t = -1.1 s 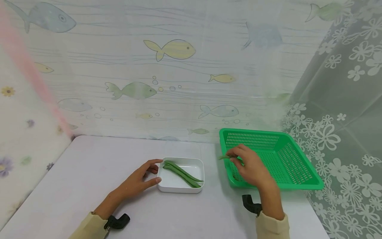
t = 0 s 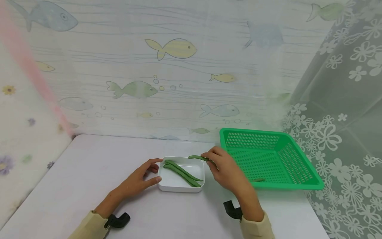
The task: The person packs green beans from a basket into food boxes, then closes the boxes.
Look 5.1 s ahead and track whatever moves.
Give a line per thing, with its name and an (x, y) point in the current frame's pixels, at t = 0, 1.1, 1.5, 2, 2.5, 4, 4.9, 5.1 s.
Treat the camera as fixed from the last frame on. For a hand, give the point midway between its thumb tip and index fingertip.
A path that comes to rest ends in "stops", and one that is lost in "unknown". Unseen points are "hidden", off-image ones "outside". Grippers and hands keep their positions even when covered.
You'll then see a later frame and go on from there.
green bean: (204, 159) (184, 164) (180, 167) (178, 168) (178, 168) (183, 171) stops
right hand: (203, 161) (182, 166) (179, 167) (177, 168) (177, 168) (191, 164) (220, 154) (226, 154)

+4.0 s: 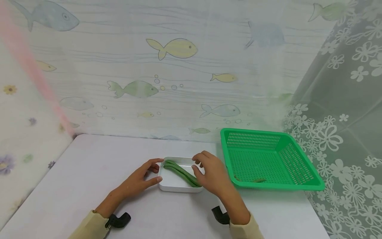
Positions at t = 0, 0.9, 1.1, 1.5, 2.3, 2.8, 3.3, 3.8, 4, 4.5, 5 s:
green bean: (258, 181) hidden hidden hidden hidden (240, 178) stops
right hand: (191, 164) (221, 154) (226, 154) (235, 159) (236, 175) (235, 176) (234, 177) (234, 178) (237, 179) (238, 177) (236, 174)

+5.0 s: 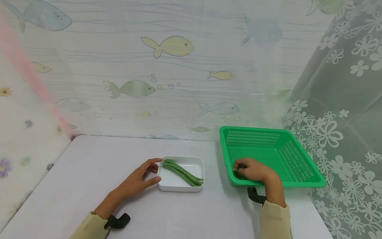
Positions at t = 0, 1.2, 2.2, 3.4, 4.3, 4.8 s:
green bean: (241, 176) (243, 170) (233, 154) (194, 158) (181, 162) (179, 165)
right hand: (235, 172) (235, 163) (228, 155) (193, 158) (182, 162) (178, 165)

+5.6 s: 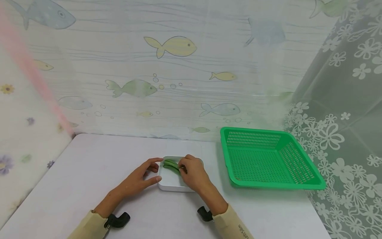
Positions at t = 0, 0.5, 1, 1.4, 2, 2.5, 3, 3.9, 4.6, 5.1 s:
right hand: (177, 168) (177, 170) (177, 170) (180, 168) (196, 165) (211, 164) (235, 162) (244, 175) (242, 180) (240, 179)

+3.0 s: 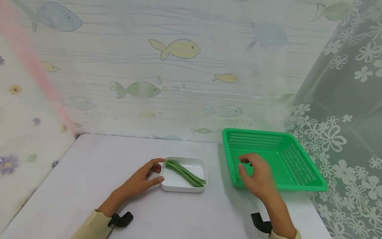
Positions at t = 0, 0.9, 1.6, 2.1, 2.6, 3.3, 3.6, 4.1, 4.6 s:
right hand: (238, 162) (246, 175) (244, 180) (242, 180) (241, 181) (242, 180) (243, 181) (245, 183) (246, 179)

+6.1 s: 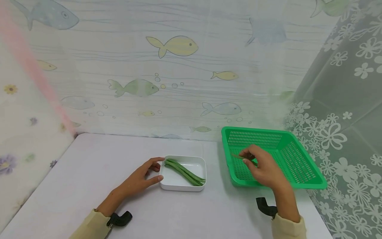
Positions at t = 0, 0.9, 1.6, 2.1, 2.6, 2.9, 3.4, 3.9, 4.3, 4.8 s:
green bean: (249, 160) (225, 158) (200, 160) (190, 157) (183, 161) (180, 163) (179, 165) stops
right hand: (240, 159) (217, 158) (194, 158) (184, 156) (178, 159) (177, 163) (175, 166) (176, 166) stops

